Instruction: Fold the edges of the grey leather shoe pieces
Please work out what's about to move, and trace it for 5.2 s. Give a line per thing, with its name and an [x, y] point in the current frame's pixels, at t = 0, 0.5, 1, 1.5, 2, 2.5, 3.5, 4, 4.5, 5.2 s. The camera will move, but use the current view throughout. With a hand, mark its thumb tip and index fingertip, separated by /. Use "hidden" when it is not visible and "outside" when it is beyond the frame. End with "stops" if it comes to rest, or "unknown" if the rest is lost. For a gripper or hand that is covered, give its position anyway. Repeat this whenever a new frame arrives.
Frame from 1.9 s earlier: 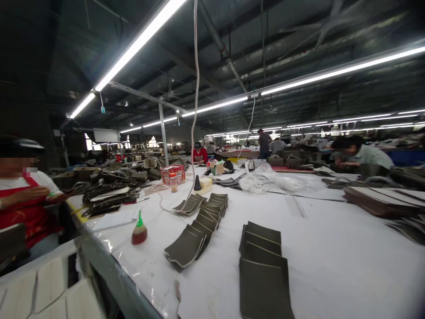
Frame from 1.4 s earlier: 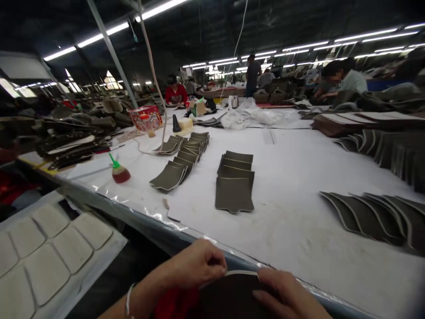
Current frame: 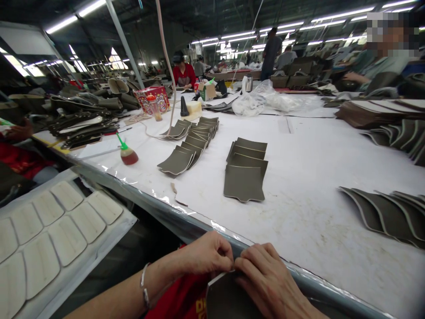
grey leather shoe piece: [227, 298] [227, 296] [219, 303] [221, 308] [226, 315] outside outside outside outside outside
stack of curved grey leather pieces: [386, 217] [386, 217] [386, 217] [386, 217] [386, 217] [386, 217] [386, 217] [386, 217] [386, 217] [421, 220]
left hand: [226, 268]/[228, 271] [225, 255]/[222, 261] [222, 258]/[220, 278] [216, 289]/[219, 296] [228, 295]/[236, 308] [229, 296]/[230, 309] [251, 300]/outside unknown
right hand: [239, 269]/[237, 278] [234, 278]/[236, 278] [239, 284]/[232, 290] [236, 282]/[232, 295] [239, 290]/[238, 300] [248, 298]/[247, 314] [262, 310]/[261, 317] unknown

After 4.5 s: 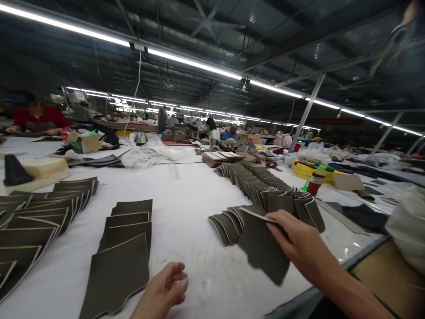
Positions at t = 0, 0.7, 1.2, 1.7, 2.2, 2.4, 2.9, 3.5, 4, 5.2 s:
grey leather shoe piece: [264, 245] [256, 221] [255, 218] [300, 238] [293, 229] [296, 227] [300, 237] [305, 240] [304, 242] hidden
stack of curved grey leather pieces: [229, 225] [238, 221] [243, 217] [295, 226] [287, 221] [288, 220] [295, 225] [302, 230] [304, 233] [269, 233]
left hand: [194, 267]/[188, 262] [232, 216]/[226, 211] [242, 223]/[241, 211] [288, 222]/[295, 213] [261, 223]/[252, 213] [268, 220]/[256, 209] [305, 218]/[284, 212] [303, 230]/[297, 218] [314, 236]/[298, 217] [259, 231]/[245, 218]
right hand: [267, 224]/[261, 224] [257, 213]/[257, 209] [257, 214]/[254, 206] [309, 238]/[320, 234] [282, 231]/[308, 229] [288, 230]/[308, 227] [305, 235]/[310, 228] [317, 237]/[323, 231] [318, 215]/[299, 213] [276, 232]/[275, 222]

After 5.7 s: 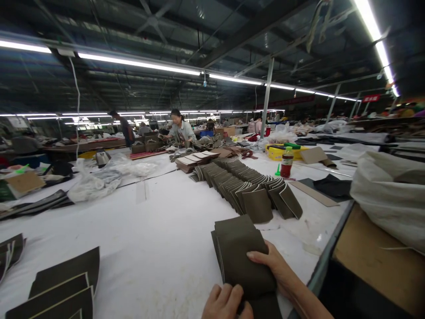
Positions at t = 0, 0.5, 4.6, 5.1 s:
stack of curved grey leather pieces: [242, 254] [273, 211] hidden hidden
grey leather shoe piece: [248, 279] [239, 268] hidden hidden
right hand: [249, 253]/[244, 243] [273, 210]/[269, 204] unknown

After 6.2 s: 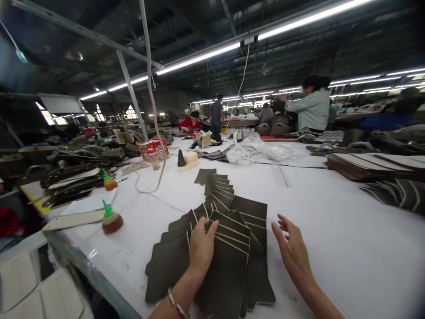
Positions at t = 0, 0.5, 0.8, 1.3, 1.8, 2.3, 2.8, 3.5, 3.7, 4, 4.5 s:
small stack of flat grey leather pieces: [224, 261] [237, 288] [236, 297] [228, 303] stops
grey leather shoe piece: [220, 284] outside outside outside outside outside hidden hidden hidden hidden hidden
left hand: [213, 219]/[209, 229] [215, 238]/[217, 235] [215, 262]/[215, 255] [216, 284]/[221, 278] outside outside outside outside outside outside outside
right hand: [272, 225]/[275, 217] [258, 287]/[259, 267] [257, 301]/[256, 282] [263, 312]/outside outside outside outside unknown

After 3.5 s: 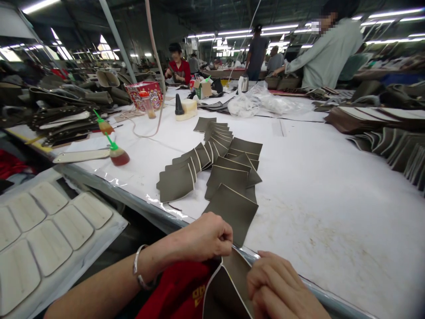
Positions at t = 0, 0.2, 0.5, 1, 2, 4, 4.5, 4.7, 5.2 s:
grey leather shoe piece: [227, 288] [227, 299] [226, 300] [230, 307] outside hidden [360, 217] stops
grey leather shoe piece: [232, 212] [232, 212] [232, 212] [232, 212] [232, 212] [235, 218] [242, 246] [237, 265] [231, 283]
left hand: [223, 251]/[225, 257] [234, 272]/[228, 278] [226, 287]/[227, 287] [223, 289]/[229, 298] [238, 292]/[235, 307] [222, 206]/[219, 193] [232, 217]/[230, 219] [235, 244]/[231, 248] [237, 261]/[231, 263]

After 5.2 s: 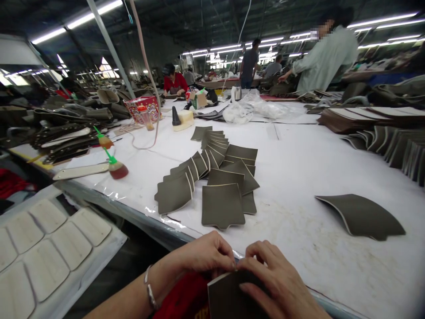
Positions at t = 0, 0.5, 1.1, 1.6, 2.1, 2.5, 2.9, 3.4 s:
grey leather shoe piece: [232, 297] [232, 305] [226, 293] [226, 315] outside outside outside outside
left hand: [237, 272]/[232, 275] [235, 279]/[229, 281] [227, 255]/[226, 261] [230, 274]/[227, 297] [219, 298]/[226, 306] [222, 297]/[223, 313] [235, 303]/outside [236, 303]/outside
right hand: [248, 277]/[239, 272] [241, 283]/[241, 284] [241, 293]/[247, 300] [246, 300]/[247, 318] [243, 292]/[240, 306] [246, 297]/[244, 314] [245, 303]/[246, 317] [249, 311]/[244, 316]

